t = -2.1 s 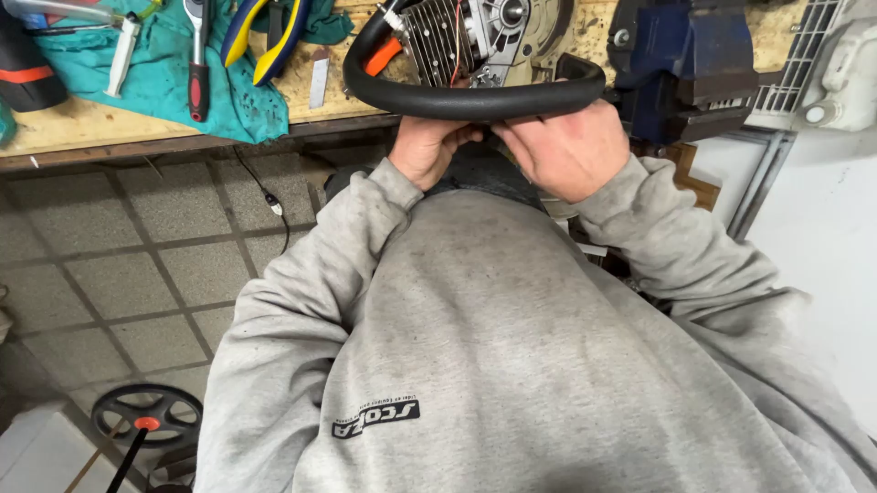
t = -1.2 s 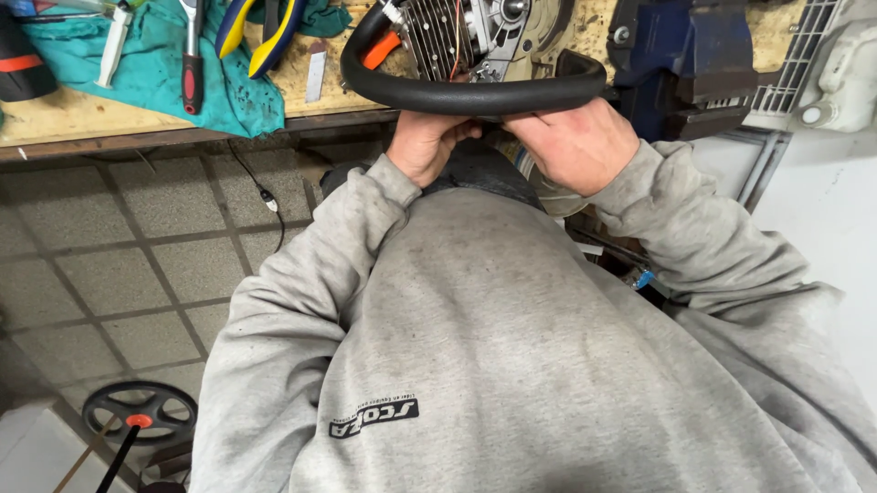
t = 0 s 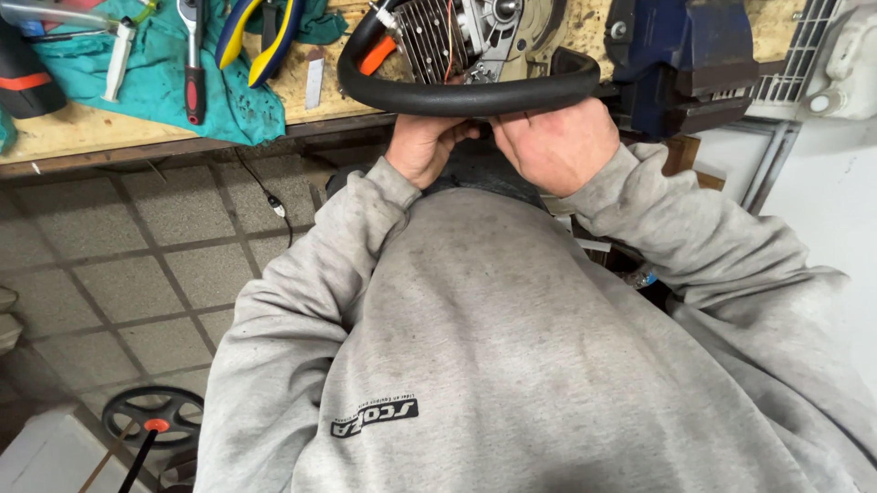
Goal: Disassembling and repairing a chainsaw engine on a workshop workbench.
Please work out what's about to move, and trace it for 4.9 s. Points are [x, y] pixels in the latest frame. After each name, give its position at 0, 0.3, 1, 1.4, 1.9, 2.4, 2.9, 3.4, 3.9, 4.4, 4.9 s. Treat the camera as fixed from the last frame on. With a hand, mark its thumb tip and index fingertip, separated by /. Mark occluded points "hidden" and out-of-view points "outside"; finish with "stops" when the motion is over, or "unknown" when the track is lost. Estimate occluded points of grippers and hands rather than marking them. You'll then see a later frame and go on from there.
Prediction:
left hand: [461, 109]/[464, 83] [460, 109]/[464, 85] [462, 112]/[466, 88] [461, 110]/[465, 84] [462, 111]/[467, 86] [464, 110]/[468, 88] [465, 112]/[468, 84] [463, 110]/[468, 91] [464, 109]/[469, 88] [467, 104]/[460, 100] [470, 90]/[464, 87]
right hand: [497, 117]/[496, 92] [509, 121]/[506, 106] [502, 109]/[508, 95] [524, 124]/[503, 101] [519, 121]/[512, 102] [503, 146]/[557, 119] [527, 129]/[525, 105] [515, 123]/[508, 109] [506, 122]/[504, 104] [481, 166]/[509, 142] [321, 93]/[322, 70]

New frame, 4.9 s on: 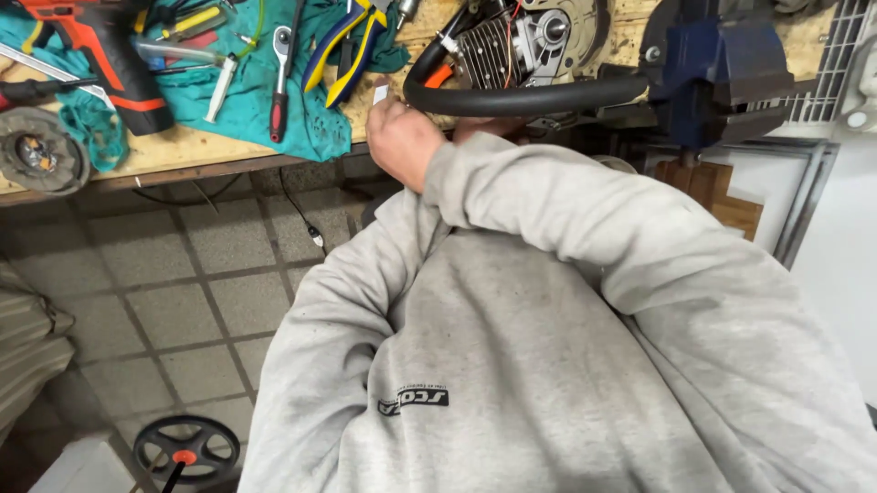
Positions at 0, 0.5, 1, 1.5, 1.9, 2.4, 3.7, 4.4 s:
small orange-handled screwdriver: [440, 77] [418, 102] [362, 173] [640, 166] [627, 152] [620, 149] [605, 159] [605, 158]
left hand: [517, 119]/[510, 116] [514, 124]/[507, 120] [522, 129]/[516, 124] [514, 136]/[520, 116] stops
right hand: [383, 121]/[384, 102] [378, 132]/[386, 121] [343, 219]/[331, 212] [700, 177]/[732, 169] [677, 166]/[708, 164] [667, 161]/[698, 155] [612, 179]/[631, 162] [614, 176]/[632, 162]

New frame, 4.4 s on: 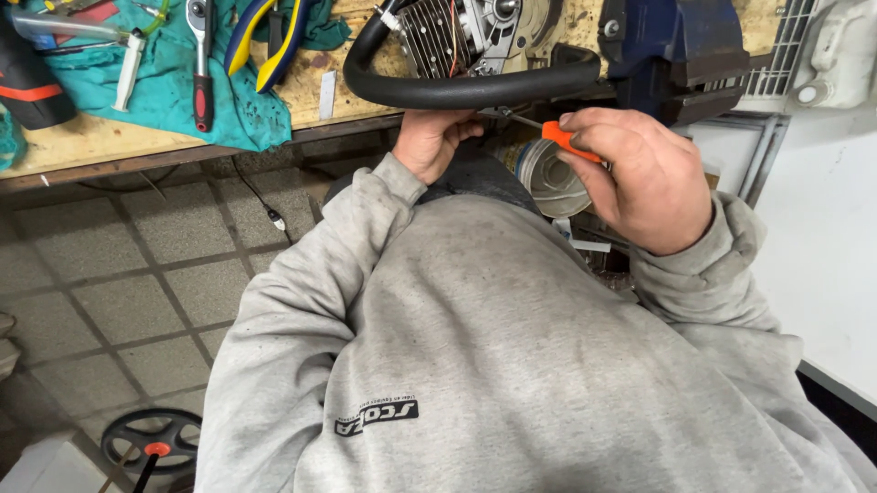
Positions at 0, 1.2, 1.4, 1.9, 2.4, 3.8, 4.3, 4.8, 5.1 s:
small orange-handled screwdriver: [551, 130] [546, 127] [543, 129] outside outside outside stops
left hand: [466, 108]/[470, 92] [465, 108]/[468, 92] [465, 108]/[468, 95] [476, 113]/[478, 94] [483, 113]/[487, 97] [429, 116]/[431, 104] [466, 75]/[464, 67] [483, 82]/[485, 66] [466, 93]/[469, 78]
right hand: [562, 151]/[578, 135] [550, 144]/[583, 108] [570, 150]/[566, 117] outside outside outside unknown

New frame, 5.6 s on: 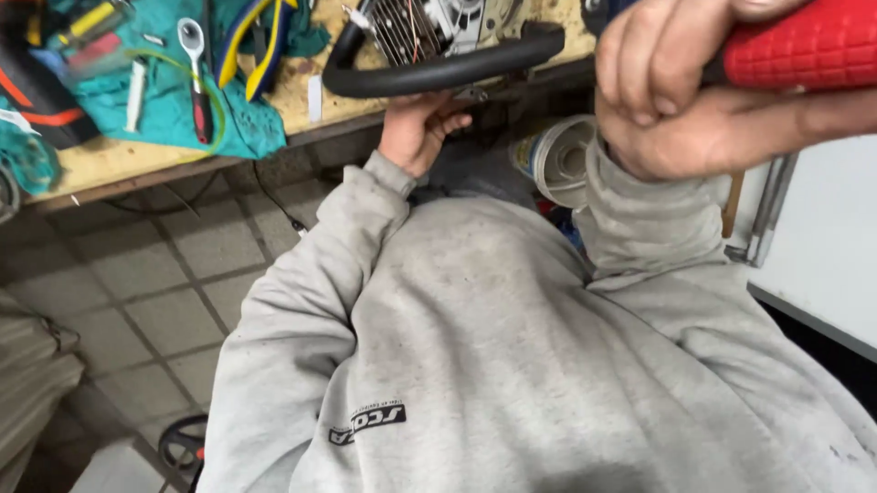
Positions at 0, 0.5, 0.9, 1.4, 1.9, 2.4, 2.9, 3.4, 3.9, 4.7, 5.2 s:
large red-and-black ratchet screwdriver: [747, 58] [706, 30] [705, 35] [650, 83] [647, 153] [601, 145] [629, 131] [638, 122] [619, 124] [636, 113] [615, 152]
right hand: outside/[749, 1] [834, 103]/[671, 52] [833, 106]/[661, 79] [765, 165]/[636, 64] [680, 231]/[621, 147] [714, 202]/[647, 132] [754, 180]/[746, 104] [658, 186]/[742, 113] [663, 175]/[677, 120] [664, 137]/[716, 89] [629, 191]/[677, 106]

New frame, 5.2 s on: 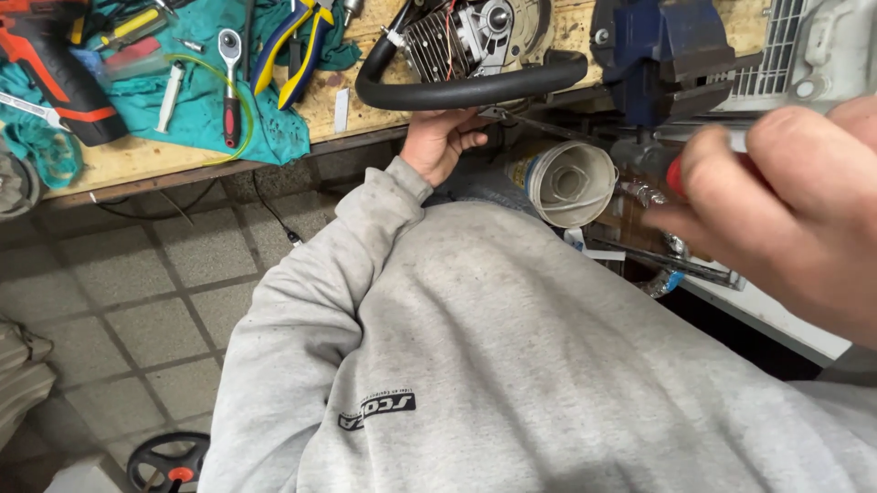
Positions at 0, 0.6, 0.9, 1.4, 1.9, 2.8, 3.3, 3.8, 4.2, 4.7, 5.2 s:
large red-and-black ratchet screwdriver: [663, 167] [667, 168] [661, 147] [654, 147] [629, 152] [630, 147] [622, 156] [657, 132] [646, 160] [659, 144] [685, 136]
right hand: [661, 205]/[704, 134] [659, 196]/[724, 145] [729, 148]/[693, 143] [653, 168]/[729, 126] [706, 133]/[683, 139] outside/[766, 268] [819, 291]/[739, 255] outside/[830, 203] [773, 298]/[800, 206] outside/[818, 258] [815, 241]/[864, 185]

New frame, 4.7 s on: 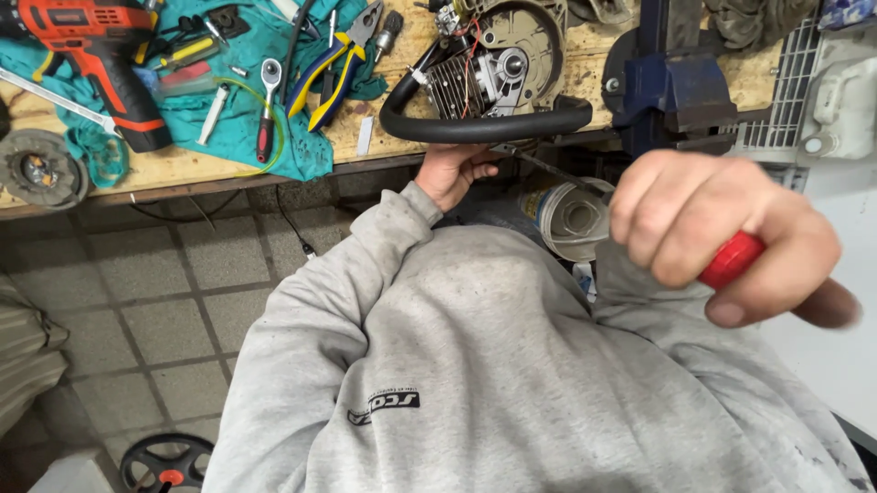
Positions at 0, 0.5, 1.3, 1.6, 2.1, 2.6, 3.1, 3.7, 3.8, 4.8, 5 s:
large red-and-black ratchet screwdriver: [619, 204] [642, 199] [630, 193] [632, 194] [611, 191] [612, 182] [601, 182] [604, 190] [602, 188] [623, 184] [629, 187]
right hand: [813, 331]/[741, 308] [743, 294]/[775, 252] [806, 285]/[738, 261] [753, 285]/[761, 249] [740, 298]/[699, 276] [788, 242]/[715, 229] [757, 260]/[688, 254] [714, 306]/[713, 268] [739, 292]/[711, 279] [721, 282]/[767, 237] [796, 292]/[742, 287]

